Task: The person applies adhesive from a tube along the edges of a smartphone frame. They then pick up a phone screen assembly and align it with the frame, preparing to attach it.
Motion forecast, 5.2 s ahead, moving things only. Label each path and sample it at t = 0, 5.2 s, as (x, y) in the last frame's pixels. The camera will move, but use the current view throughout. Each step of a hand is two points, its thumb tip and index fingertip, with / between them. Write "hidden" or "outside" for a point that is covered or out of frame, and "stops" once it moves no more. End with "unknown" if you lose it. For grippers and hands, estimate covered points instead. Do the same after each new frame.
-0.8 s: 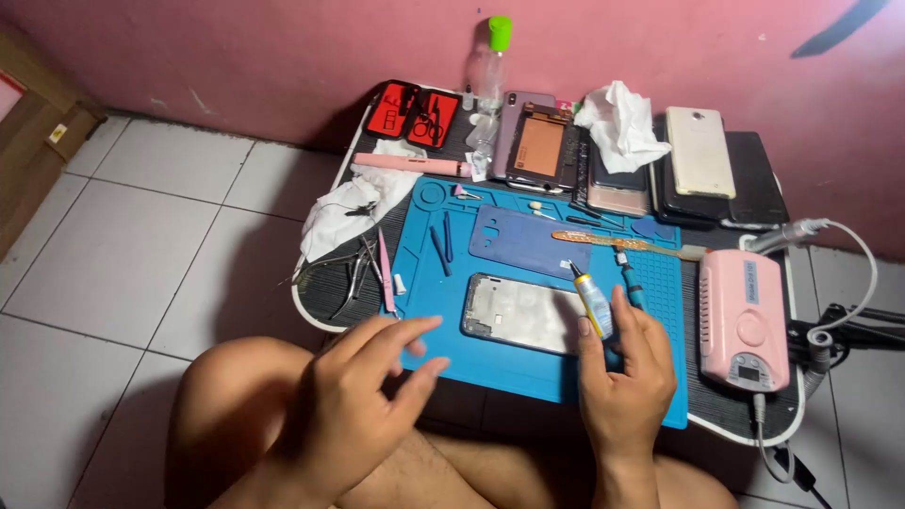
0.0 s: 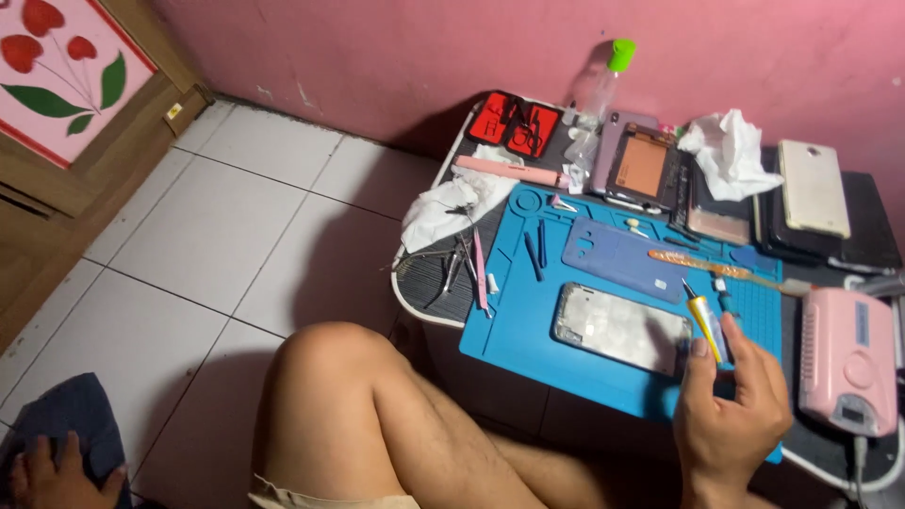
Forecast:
yellow T-7000 adhesive tube: (706, 322) (687, 330)
right hand: (708, 342)/(728, 317) (743, 405)/(727, 379)

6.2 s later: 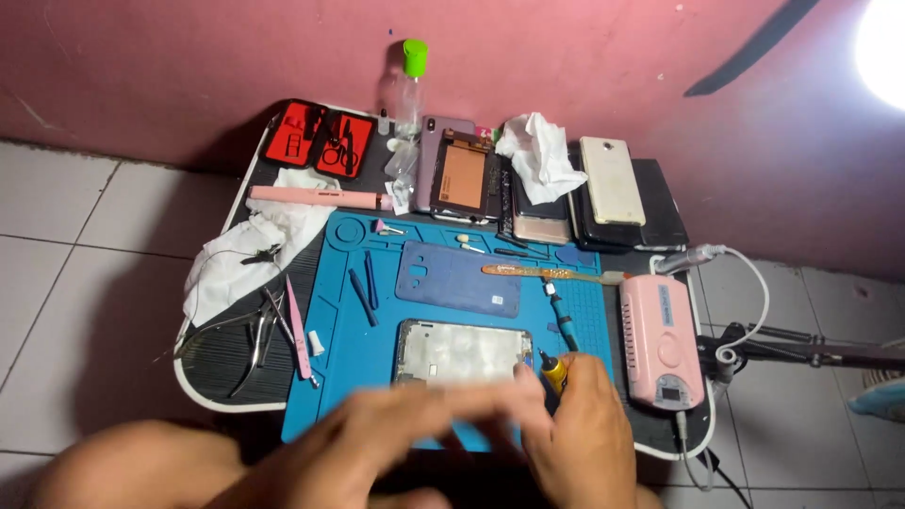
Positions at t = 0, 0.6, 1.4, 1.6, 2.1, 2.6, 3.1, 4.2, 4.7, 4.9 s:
yellow T-7000 adhesive tube: (554, 373) (569, 368) (644, 334) (634, 337) (640, 374) (581, 356) (538, 347) (539, 347) (588, 332) (567, 341)
smartphone frame with silver inner plate: (464, 355) (462, 365) (497, 334) (496, 336) (497, 339) (500, 345) (500, 351) (503, 351) (513, 363) (510, 404)
left hand: (486, 444)/(495, 352) (438, 423)/(438, 303) (455, 381)/(407, 259) (456, 351)/(455, 292) (465, 358)/(473, 305) (461, 355)/(479, 305) (469, 341)/(480, 311) (467, 341)/(474, 310) (428, 321)/(488, 332) (428, 311)/(518, 336)
right hand: (528, 375)/(557, 369) (525, 373)/(555, 370) (578, 332)/(616, 339) (575, 328)/(610, 334) (634, 403)/(631, 358) (603, 379)/(588, 341) (549, 367)/(548, 342) (554, 364)/(555, 350) (605, 345)/(593, 330) (583, 350)/(569, 339)

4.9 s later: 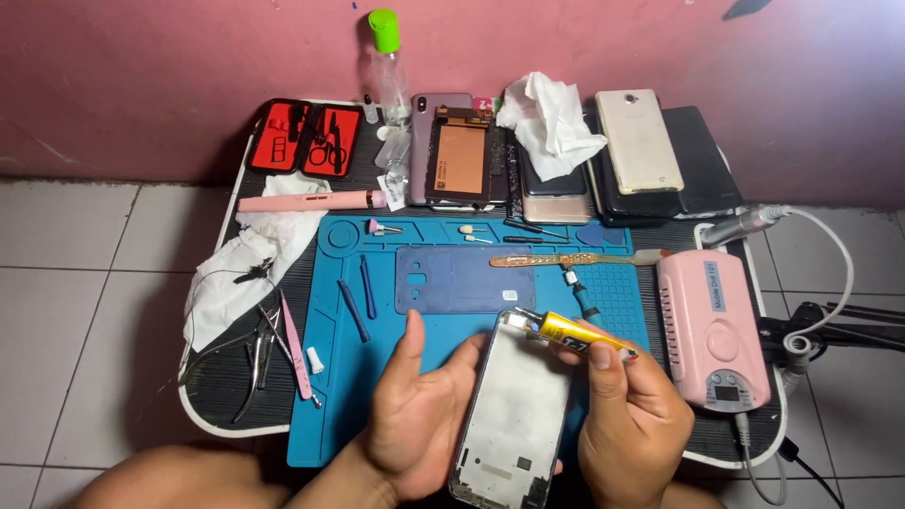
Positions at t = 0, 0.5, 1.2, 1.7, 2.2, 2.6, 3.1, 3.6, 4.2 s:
yellow T-7000 adhesive tube: (578, 336) (537, 348) (526, 338) (521, 340) stops
smartphone frame with silver inner plate: (513, 413) (500, 389) (500, 394) stops
left hand: (414, 314)/(524, 332) (394, 309)/(500, 284) (405, 312)/(509, 293) stops
right hand: (600, 345)/(584, 331) (557, 357)/(553, 343) (545, 348)/(540, 336) (539, 346)/(535, 334) (536, 351)/(530, 336) (535, 353)/(529, 337) (534, 350)/(529, 337) stops

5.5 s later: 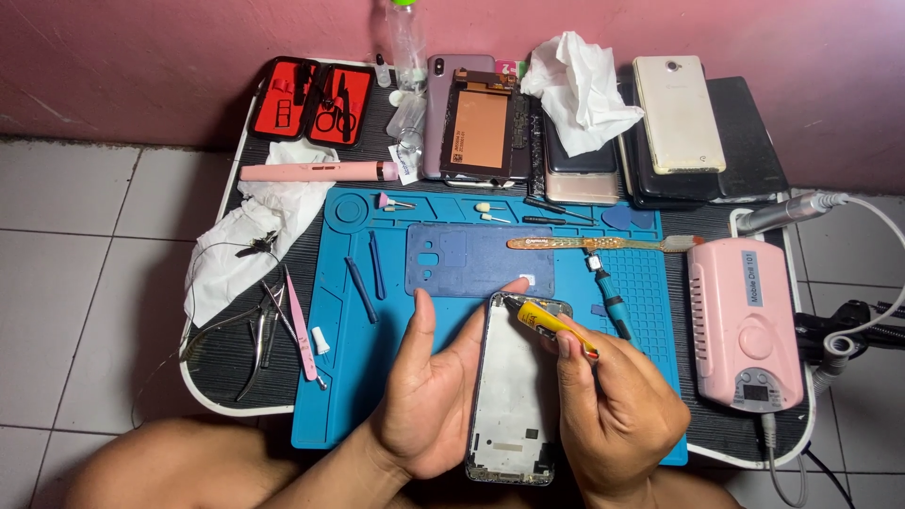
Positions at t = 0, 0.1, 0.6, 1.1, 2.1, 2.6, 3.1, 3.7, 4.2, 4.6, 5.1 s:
yellow T-7000 adhesive tube: (550, 325) (551, 324) (556, 323) (563, 325) (575, 324) (579, 325) (582, 325) (592, 326) (584, 326) (599, 328) (590, 327)
right hand: (572, 332)/(562, 322) (572, 332)/(561, 323) (578, 330)/(567, 320) (585, 332)/(571, 336) (602, 326)/(584, 372) (606, 326)/(587, 370) (610, 326)/(590, 366) (624, 328)/(599, 363) (615, 329)/(593, 364) (630, 331)/(604, 370) (621, 330)/(599, 362)

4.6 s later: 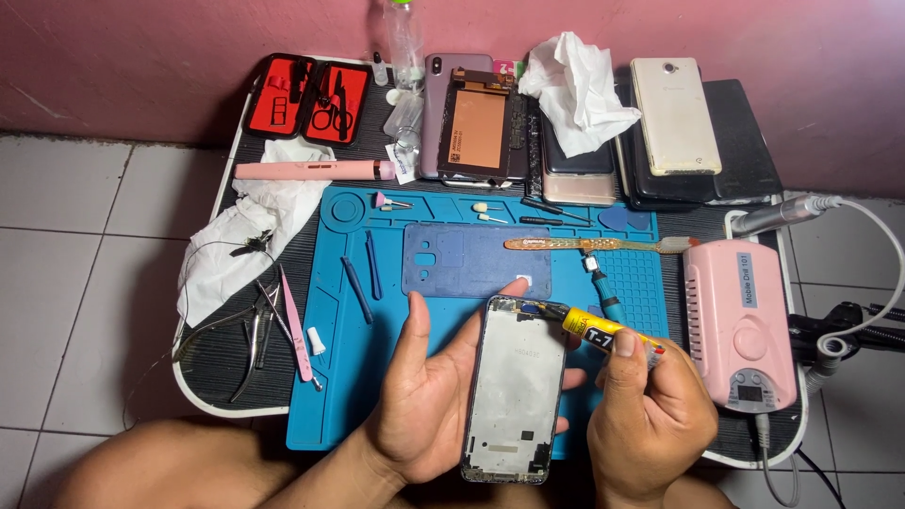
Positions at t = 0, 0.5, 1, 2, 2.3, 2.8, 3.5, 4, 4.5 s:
yellow T-7000 adhesive tube: (601, 332) (592, 331) (593, 337) (609, 330) (597, 328) (600, 329) (608, 330) (624, 337) (625, 338)
left hand: (409, 297)/(527, 280) (414, 298)/(529, 281) (415, 300)/(530, 284) (406, 298)/(523, 273) (411, 298)/(526, 273) (413, 298)/(527, 274) (480, 322)/(526, 277) stops
right hand: (632, 335)/(606, 374) (623, 335)/(601, 366) (623, 337)/(599, 353) (642, 342)/(619, 331) (625, 339)/(609, 324) (630, 338)/(601, 340) (641, 337)/(612, 343) (657, 345)/(623, 380) (661, 346)/(626, 382)

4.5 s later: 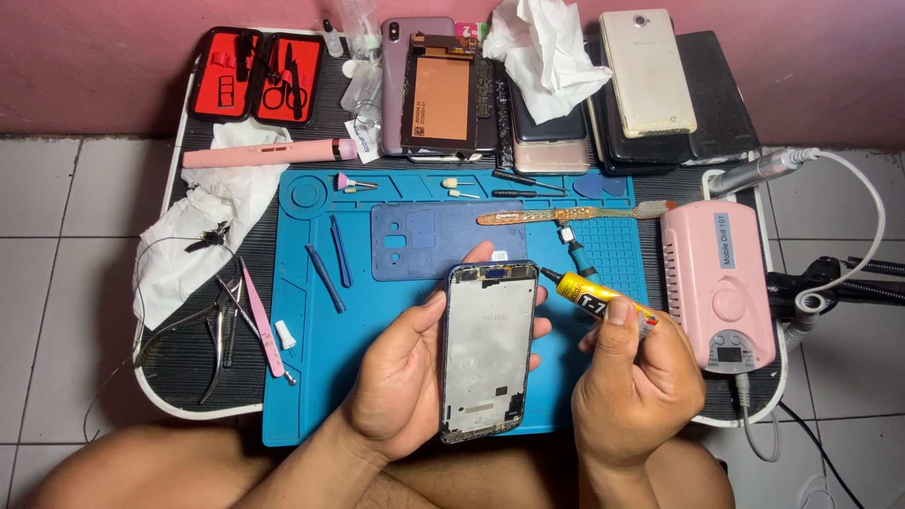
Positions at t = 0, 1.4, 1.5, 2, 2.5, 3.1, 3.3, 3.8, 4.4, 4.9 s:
right hand: (628, 304)/(596, 342) (618, 306)/(587, 331) (618, 306)/(587, 330) (615, 305)/(583, 330) (620, 304)/(588, 333) (617, 307)/(585, 334) (614, 306)/(586, 326) (615, 305)/(581, 329) (611, 304)/(582, 326) (616, 306)/(589, 324)

